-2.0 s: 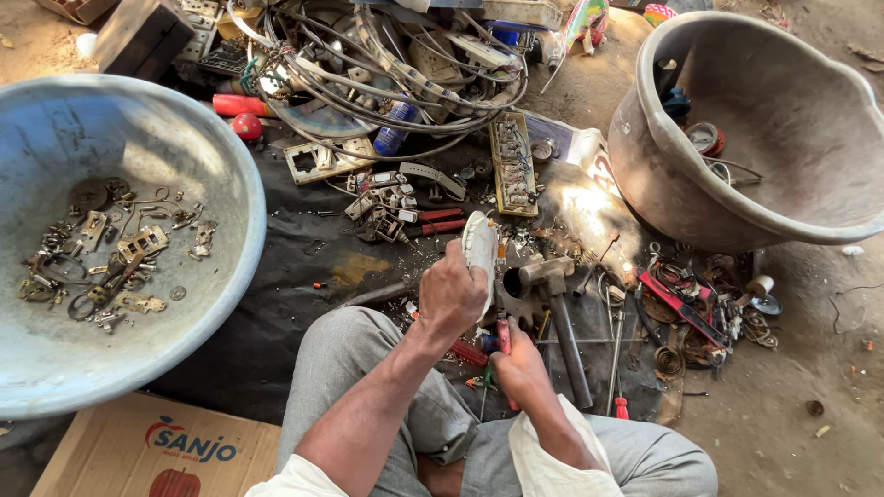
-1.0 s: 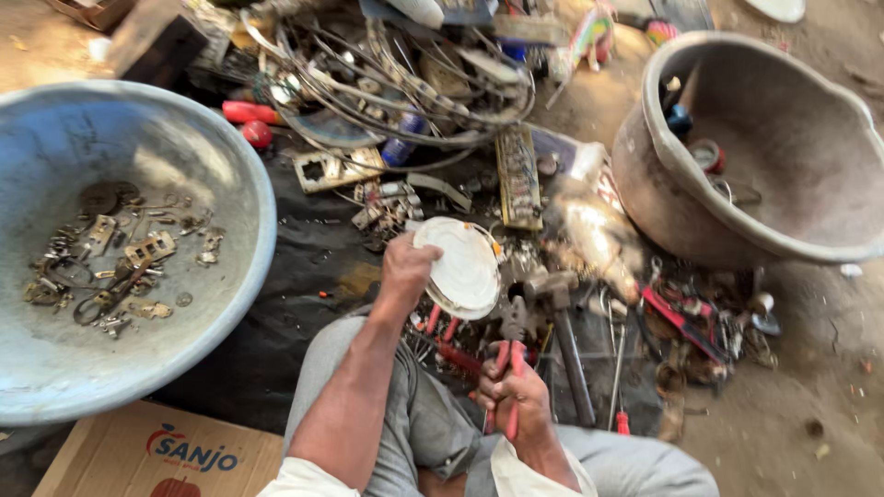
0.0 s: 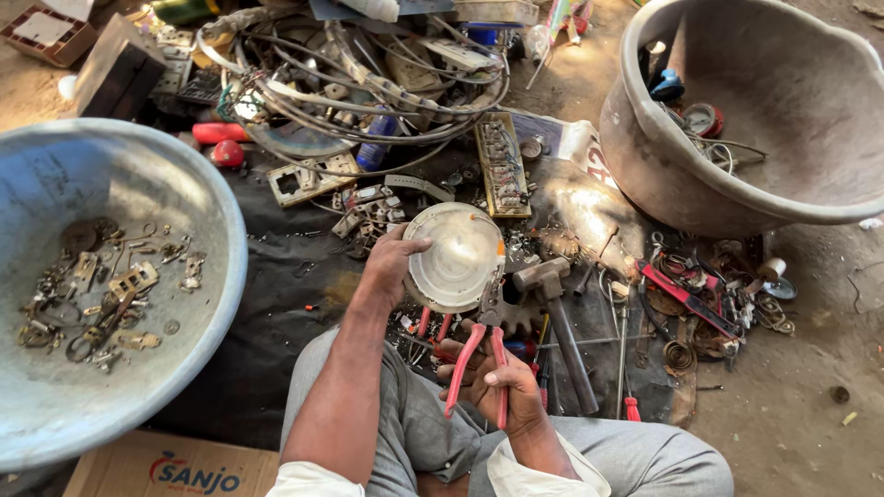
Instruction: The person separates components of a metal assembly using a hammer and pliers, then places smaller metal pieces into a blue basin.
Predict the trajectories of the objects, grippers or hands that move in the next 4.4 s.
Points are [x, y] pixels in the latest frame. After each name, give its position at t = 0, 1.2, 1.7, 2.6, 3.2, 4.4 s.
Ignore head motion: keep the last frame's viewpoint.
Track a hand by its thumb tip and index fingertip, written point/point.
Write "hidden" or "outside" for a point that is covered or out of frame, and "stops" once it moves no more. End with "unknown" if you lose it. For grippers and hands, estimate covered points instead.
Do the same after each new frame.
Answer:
red-handled pliers: [485, 345] [503, 327] [501, 322] [455, 380] stops
metal ring frame: [453, 257] [470, 252] [450, 250] [448, 255] [461, 262] [408, 253]
cream round backing plate: [454, 255] [474, 250] [454, 247] [451, 254] [524, 285] [552, 278]
left hand: [427, 240]/[423, 224] [450, 249]/[445, 242] [428, 241]/[425, 234] [425, 226]/[428, 241] [456, 244]/[469, 257] [432, 240]/[431, 230]
right hand: [496, 381]/[465, 324] [480, 340]/[487, 341] [494, 335]/[511, 327] [480, 342]/[491, 316] [534, 290]/[537, 277] [571, 291]/[583, 272]

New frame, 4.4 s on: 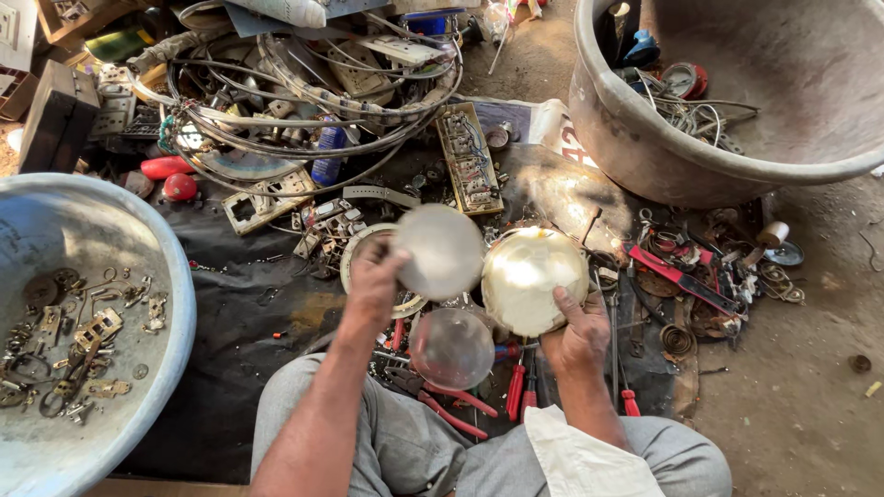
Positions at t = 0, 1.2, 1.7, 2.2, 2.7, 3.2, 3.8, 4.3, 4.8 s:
metal ring frame: [383, 272] [383, 272] [383, 272] [383, 272] [383, 272] [383, 272] [373, 273] [411, 257] [476, 305]
cream round backing plate: [535, 282] [667, 256] [704, 257] stops
white plastic disc: [438, 251] [462, 287] [492, 282] [539, 258] [456, 313] hidden hidden hidden hidden
clear plastic disc: [452, 348] [452, 348] [452, 348] [455, 345] [454, 320] hidden hidden hidden hidden
left hand: [406, 254]/[405, 243] [435, 272]/[443, 262] [441, 274]/[445, 264] [447, 323]/[455, 303] [433, 274]/[440, 280] [351, 300]/[343, 286] [348, 270]/[307, 247] [385, 263]/[381, 239] [426, 272]/[444, 274]
right hand: [556, 293]/[568, 271] [667, 291]/[647, 274] [536, 289]/[531, 283] [565, 282]/[568, 271] [496, 309]/[493, 303] [489, 317]/[490, 305] [655, 263]/[655, 260] [506, 311]/[508, 286] [529, 311]/[516, 299]

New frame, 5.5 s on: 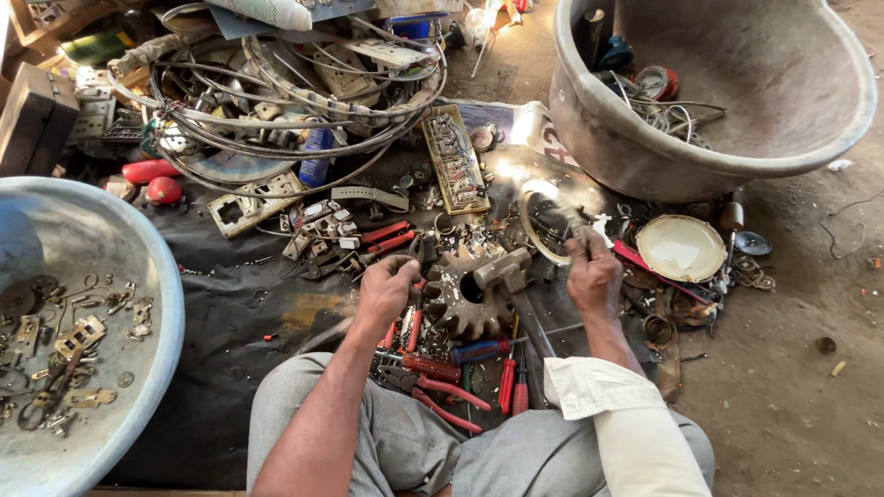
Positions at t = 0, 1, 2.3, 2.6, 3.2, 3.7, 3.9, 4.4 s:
steel hammer: [522, 306] [525, 336] [545, 314] [552, 335] [546, 339] [536, 334] [537, 337] [566, 352]
metal ring frame: [552, 222] [472, 276] [92, 377] stops
small metal switch part: hidden hidden hidden hidden hidden hidden [412, 253] [433, 319]
left hand: [415, 261]/[418, 262] [421, 273]/[428, 262] [336, 256]/[328, 236] [342, 283]/[330, 268] [413, 316]/[407, 315] [383, 249]/[382, 241] [410, 266]/[403, 230] [441, 333]/[434, 300]
right hand: [570, 237]/[576, 224] [542, 305]/[545, 290] [530, 311]/[552, 297] [533, 317]/[555, 300] [542, 354]/[567, 322] [528, 361]/[557, 329] [527, 363]/[555, 331] [525, 362]/[545, 339]

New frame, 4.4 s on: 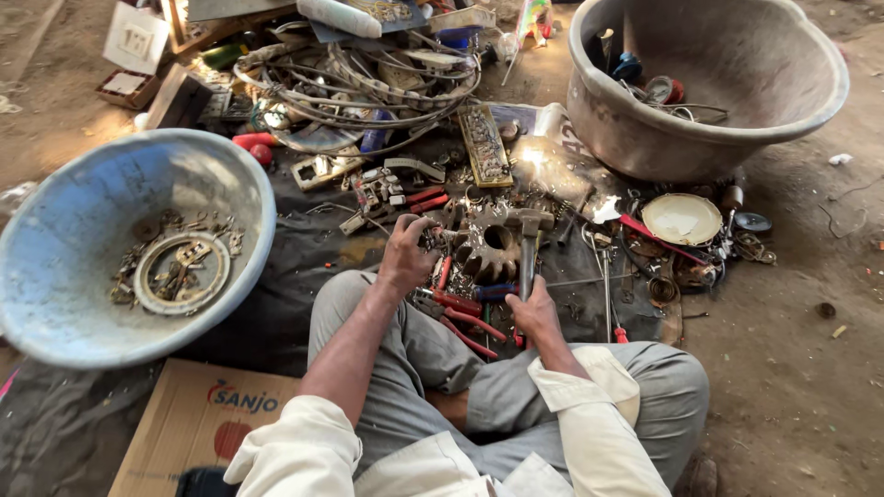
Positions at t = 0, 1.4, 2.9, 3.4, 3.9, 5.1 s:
steel hammer: [529, 253] [524, 255] [538, 231] [543, 236] [505, 235] [479, 245]
small metal switch part: [431, 237] hidden [456, 231] [452, 236] [452, 234] [450, 229]
left hand: [436, 250]/[432, 222] [427, 216]/[429, 217] [452, 245]/[443, 221] [449, 247]/[441, 224] [447, 247]/[442, 225] [458, 241]/[449, 220]
right hand: [509, 296]/[528, 282] [510, 294]/[514, 291] [506, 265]/[502, 263] [512, 265]/[509, 268] [509, 255]/[496, 273] [481, 273]/[489, 289]

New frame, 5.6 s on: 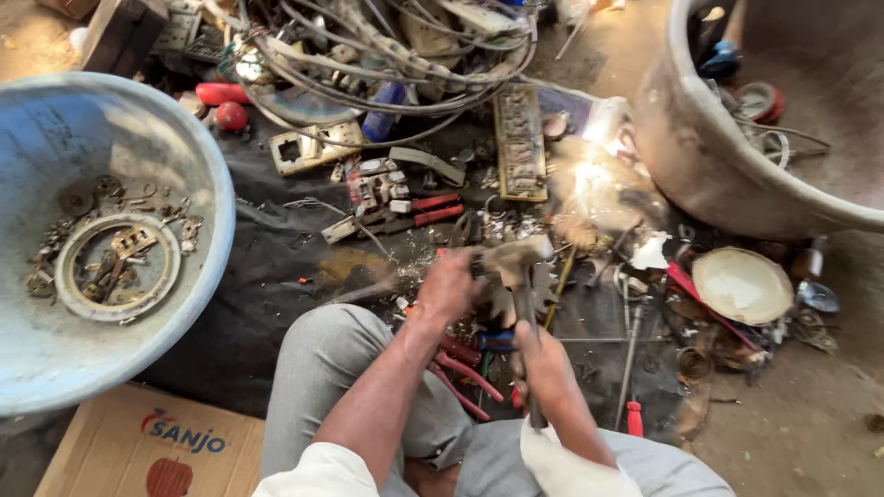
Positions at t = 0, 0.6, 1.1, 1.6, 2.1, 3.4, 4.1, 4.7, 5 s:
steel hammer: [522, 294] [515, 300] [514, 301] [558, 307] [687, 374] [529, 307] [571, 297] [627, 319] [519, 301]
left hand: [488, 291]/[479, 256] [485, 287]/[479, 261] [487, 290]/[480, 268] [475, 296]/[463, 282] [480, 299]/[467, 281] [475, 296]/[461, 281] [473, 296]/[460, 287] [473, 297]/[453, 292] [464, 292]/[457, 287]
right hand: [526, 340]/[518, 347] [517, 344]/[514, 365] [520, 347]/[523, 336] [540, 348]/[536, 348] [600, 391]/[583, 373] [524, 339]/[524, 351] [558, 349]/[550, 352] [572, 363]/[557, 353] [516, 332]/[527, 344]

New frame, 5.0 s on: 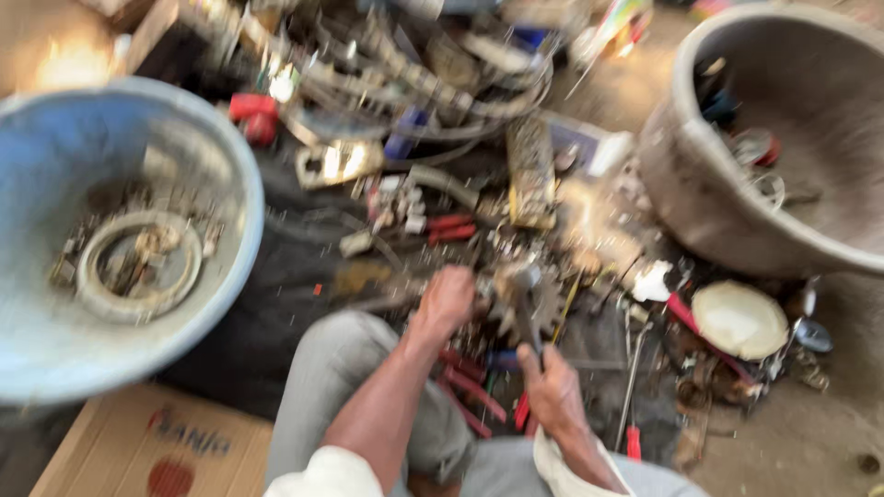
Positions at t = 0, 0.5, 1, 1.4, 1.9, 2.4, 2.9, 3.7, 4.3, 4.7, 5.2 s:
steel hammer: [524, 312] [529, 317] [522, 308] [556, 312] [554, 313] [573, 327] [622, 347] [564, 323] [581, 334] [582, 312] [582, 312]
small metal switch part: [483, 289] [476, 295] [480, 281] [494, 286] [496, 286] [499, 290] [496, 288] [487, 278] [462, 265] [462, 250] [464, 246]
left hand: [470, 301]/[463, 296] [481, 303]/[465, 294] [482, 302]/[468, 285] [486, 300]/[488, 271] [477, 300]/[485, 278] [475, 289]/[485, 277] [472, 297]/[480, 280] [476, 297]/[475, 262] [465, 280]/[451, 251] [470, 262]/[451, 241] [471, 258]/[456, 231]
right hand: [520, 342]/[530, 354] [528, 343]/[536, 358] [523, 349]/[531, 359] [548, 358]/[542, 373] [543, 358]/[543, 363] [545, 363]/[551, 361] [559, 370]/[556, 371] [558, 348]/[542, 360] [557, 351]/[557, 352] [537, 321]/[557, 300] [502, 294]/[500, 280]

